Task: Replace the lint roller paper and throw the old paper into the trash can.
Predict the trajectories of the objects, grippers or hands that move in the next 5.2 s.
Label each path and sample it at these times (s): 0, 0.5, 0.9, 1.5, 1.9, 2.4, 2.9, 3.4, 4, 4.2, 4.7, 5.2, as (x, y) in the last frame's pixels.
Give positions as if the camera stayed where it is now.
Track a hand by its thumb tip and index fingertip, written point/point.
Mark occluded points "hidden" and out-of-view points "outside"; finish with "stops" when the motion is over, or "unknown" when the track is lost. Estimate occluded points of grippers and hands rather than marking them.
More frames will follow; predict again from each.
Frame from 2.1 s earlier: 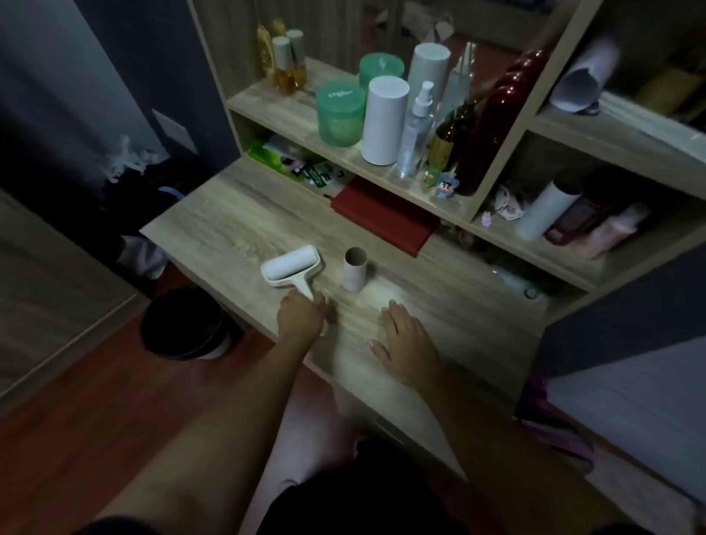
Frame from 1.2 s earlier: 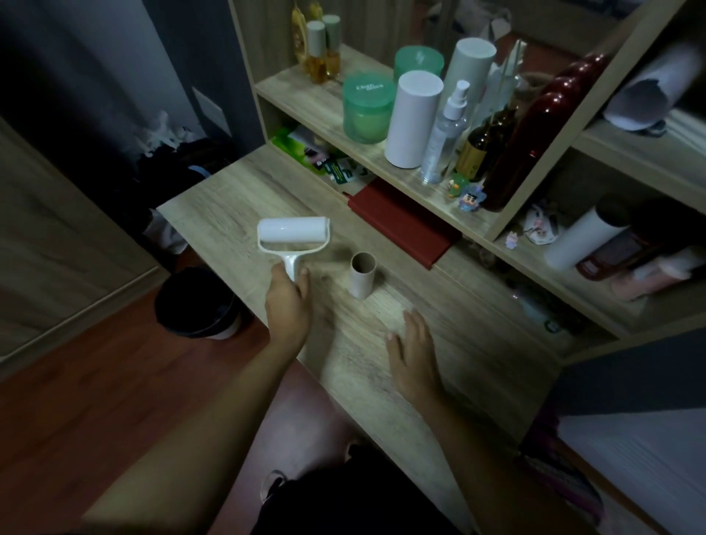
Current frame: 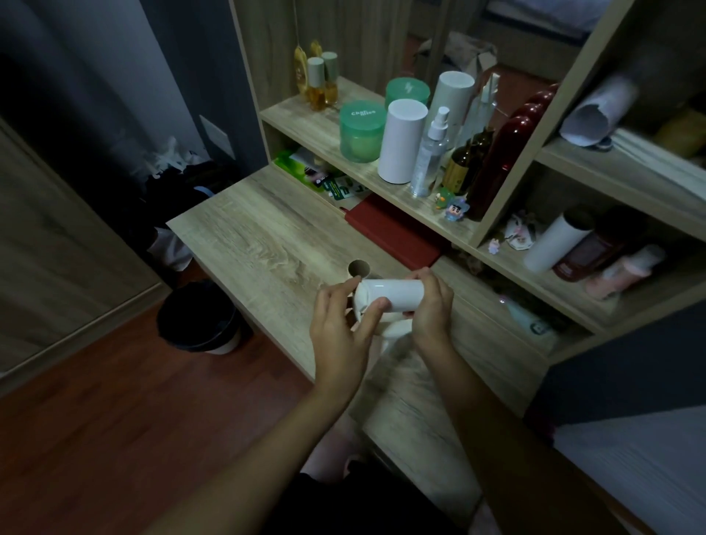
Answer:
white lint roller handle: (392, 330) (393, 338) (394, 337) (392, 348) (387, 337) (389, 332) (390, 339) (400, 349) stops
white lint paper roll: (390, 295) (394, 297) (394, 297) (390, 303) (364, 295) (361, 296) (359, 304) (333, 300) (341, 301) (353, 302) (366, 299) (375, 285)
left hand: (381, 299)/(361, 280) (394, 303)/(365, 303) (388, 298)/(371, 274) (375, 293)/(365, 272) (343, 300)/(334, 290) (339, 302)/(332, 294) (332, 312)/(338, 309) (313, 311)/(316, 313) (317, 309)/(318, 306) (326, 308)/(328, 304) (334, 310)/(343, 306) (334, 306)/(322, 293)
right hand: (418, 270)/(405, 281) (417, 276)/(404, 285) (411, 278)/(400, 285) (409, 288)/(397, 292) (401, 281)/(394, 280) (398, 276)/(384, 272) (392, 280)/(378, 275) (398, 298)/(392, 305) (403, 283)/(402, 284) (381, 289)/(376, 270) (381, 288)/(376, 266) (393, 277)/(391, 257)

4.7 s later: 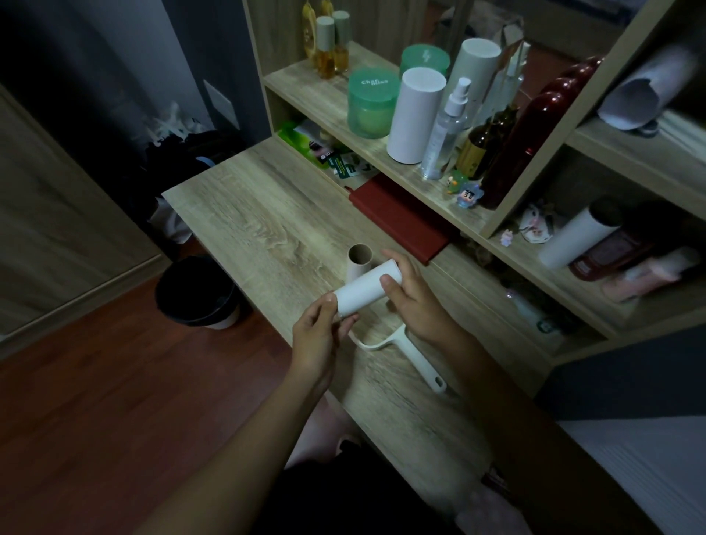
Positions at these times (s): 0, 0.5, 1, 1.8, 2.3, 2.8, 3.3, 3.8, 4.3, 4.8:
white lint paper roll: (366, 288) (377, 275) (388, 283) (380, 307) (397, 302) (389, 298) (386, 301) (380, 298) (381, 300) (298, 284)
round white roller end cap: hidden (323, 292) (331, 304) hidden hidden hidden hidden (325, 305) stops
round white roller end cap: hidden hidden hidden (391, 269) (392, 266) (379, 273) (374, 279) (305, 271) (306, 282) hidden
left hand: (331, 297)/(341, 293) (332, 292)/(321, 277) (332, 286)/(316, 273) (373, 268)/(380, 267) (384, 270)/(374, 277) (381, 273)/(380, 274) (381, 285)/(386, 269) (315, 270)/(303, 261) (313, 287)/(304, 265) (220, 247)/(214, 235)
right hand: (382, 277)/(379, 252) (396, 266)/(395, 244) (400, 272)/(401, 247) (379, 289)/(401, 253) (398, 268)/(405, 250) (393, 279)/(400, 252) (394, 281)/(395, 251) (381, 281)/(374, 280) (367, 281)/(366, 281) (260, 248)/(269, 255)

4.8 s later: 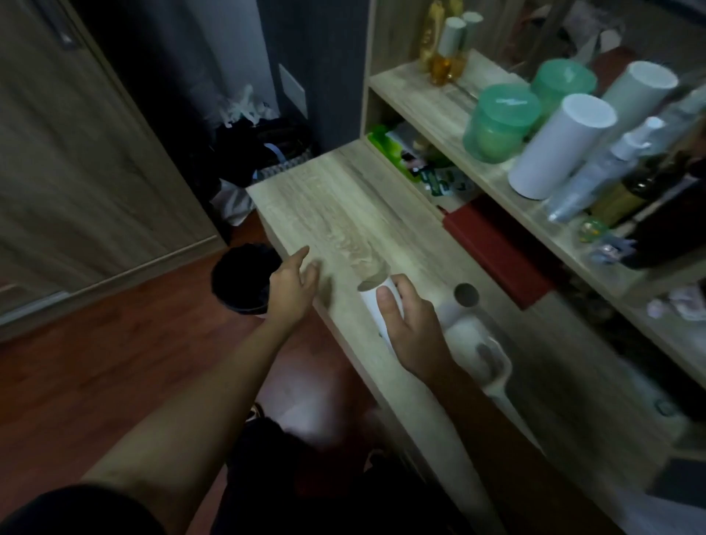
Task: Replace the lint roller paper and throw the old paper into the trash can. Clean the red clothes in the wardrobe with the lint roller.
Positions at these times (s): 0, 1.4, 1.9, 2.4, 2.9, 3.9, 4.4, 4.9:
white lint paper roll: (379, 308) (273, 291) (263, 291) stops
round white roller end cap: (408, 337) (408, 337) (408, 337) (408, 337) (408, 337) (410, 338) (417, 293) (438, 286)
left hand: (312, 262)/(304, 247) (223, 269)/(212, 261) unknown
right hand: (379, 286)/(376, 287) (251, 271)/(263, 268) (247, 262)/(262, 261) (198, 196)/(221, 194) (276, 242)/(299, 228) (437, 322)/(456, 292) (446, 317)/(452, 287) (446, 318)/(448, 277)

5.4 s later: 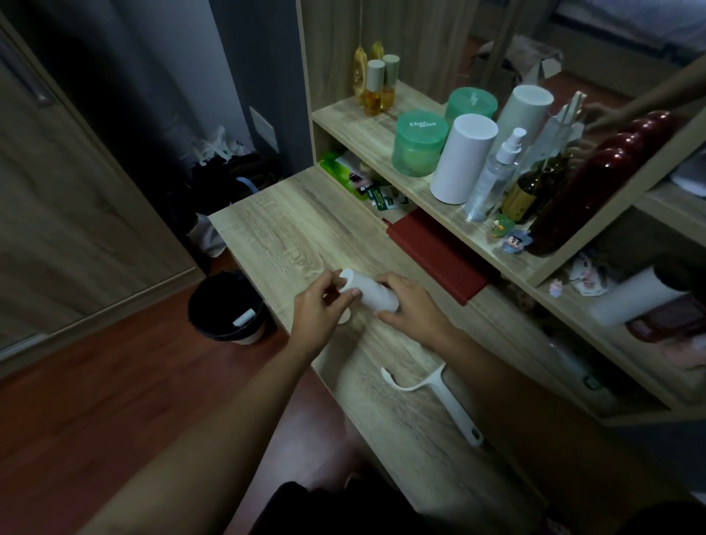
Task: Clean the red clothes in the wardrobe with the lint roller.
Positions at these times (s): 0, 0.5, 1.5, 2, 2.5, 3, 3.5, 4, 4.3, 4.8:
white lint roller handle: (435, 379) (435, 379) (435, 379) (435, 379) (435, 379) (435, 379) (435, 383) (434, 363) (434, 318) (427, 313)
white lint paper roll: (370, 291) (311, 250) (321, 269) (336, 272) (359, 273) (356, 279) (375, 270) (372, 284) (377, 300) (381, 299)
round white roller end cap: (345, 280) (281, 238) (285, 268) (300, 274) (323, 274) hidden hidden hidden hidden hidden
round white roller end cap: (344, 315) (341, 314) (357, 269) (372, 271) (395, 270) (380, 276) (394, 267) (386, 284) (391, 320) (388, 330)
left hand: (357, 291)/(349, 288) (291, 248)/(280, 252) (291, 267)/(286, 274) (307, 272)/(301, 281) (329, 272)/(322, 280) (335, 266)/(331, 273) (352, 260)/(350, 268) (351, 268)/(349, 272) (362, 275)/(356, 273) (372, 275)/(369, 267)
right hand: (374, 315)/(376, 280) (336, 330)/(339, 301) (357, 282)/(355, 257) (370, 281)/(369, 258) (392, 281)/(392, 263) (380, 290)/(382, 274) (431, 339)/(450, 342) (444, 306)/(435, 321) (432, 258)/(430, 279) (420, 259)/(412, 272)

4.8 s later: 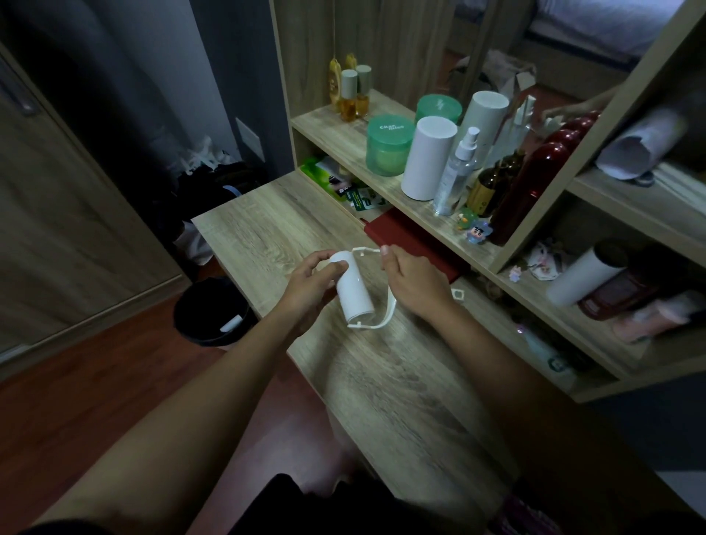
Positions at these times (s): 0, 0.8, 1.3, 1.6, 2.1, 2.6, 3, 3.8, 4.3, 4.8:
white lint roller handle: (392, 296) (389, 296) (378, 288) (377, 282) (373, 269) (368, 269) (354, 265) (340, 281) (362, 283) (345, 267)
white lint paper roll: (352, 287) (349, 285) (340, 264) (339, 257) (336, 245) (335, 240) (327, 237) (334, 236) (348, 241) (335, 233)
left hand: (343, 265)/(341, 258) (344, 265)/(343, 254) (362, 274)/(337, 237) (362, 270)/(338, 227) (357, 258)/(338, 214) (357, 257)/(340, 209) (338, 257)/(321, 208) (335, 260)/(335, 199) (341, 252)/(319, 205) (327, 254)/(320, 235)
right hand: (385, 246)/(380, 261) (380, 244)/(378, 264) (376, 227)/(376, 245) (377, 219)/(374, 233) (376, 208)/(370, 223) (374, 203)/(367, 223) (359, 248)/(351, 250) (343, 289)/(328, 289) (366, 292)/(355, 302) (346, 279)/(335, 282)

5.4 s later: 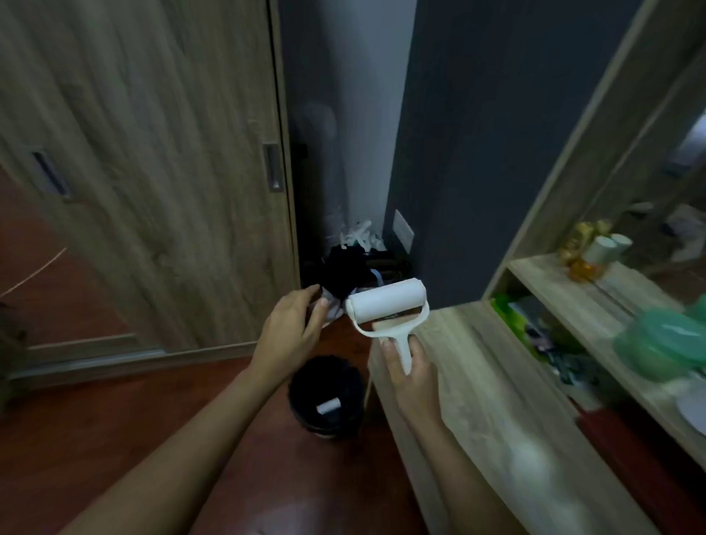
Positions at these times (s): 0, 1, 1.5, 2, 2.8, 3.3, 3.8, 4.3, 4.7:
white lint roller handle: (399, 333) (317, 172) (303, 157) (217, 150) (143, 143) (138, 143) (165, 135) (189, 114) (137, 87)
white lint paper roll: (386, 300) (309, 154) (296, 141) (210, 132) (132, 124) (126, 124) (156, 117) (179, 95) (118, 69)
wooden sliding wardrobe door: (171, 176) (180, 90) (171, 84) (50, 74) outside outside outside stops
red polo shirt on hanger: hidden hidden hidden hidden (92, 68) (92, 68) (93, 63) (94, 68) (69, 74)
left hand: (325, 301)/(317, 287) (264, 179)/(261, 182) (252, 181)/(254, 177) (171, 173)/(166, 177) (54, 177)/(45, 180) (48, 178)/(48, 179) (112, 75)/(107, 92) (76, 52)/(74, 57) outside
right hand: (387, 341)/(386, 354) (307, 176)/(308, 178) (292, 161)/(293, 166) (209, 156)/(207, 159) (133, 148)/(138, 158) (129, 149)/(132, 156) (158, 142)/(157, 149) (180, 119)/(180, 126) (126, 91)/(126, 95)

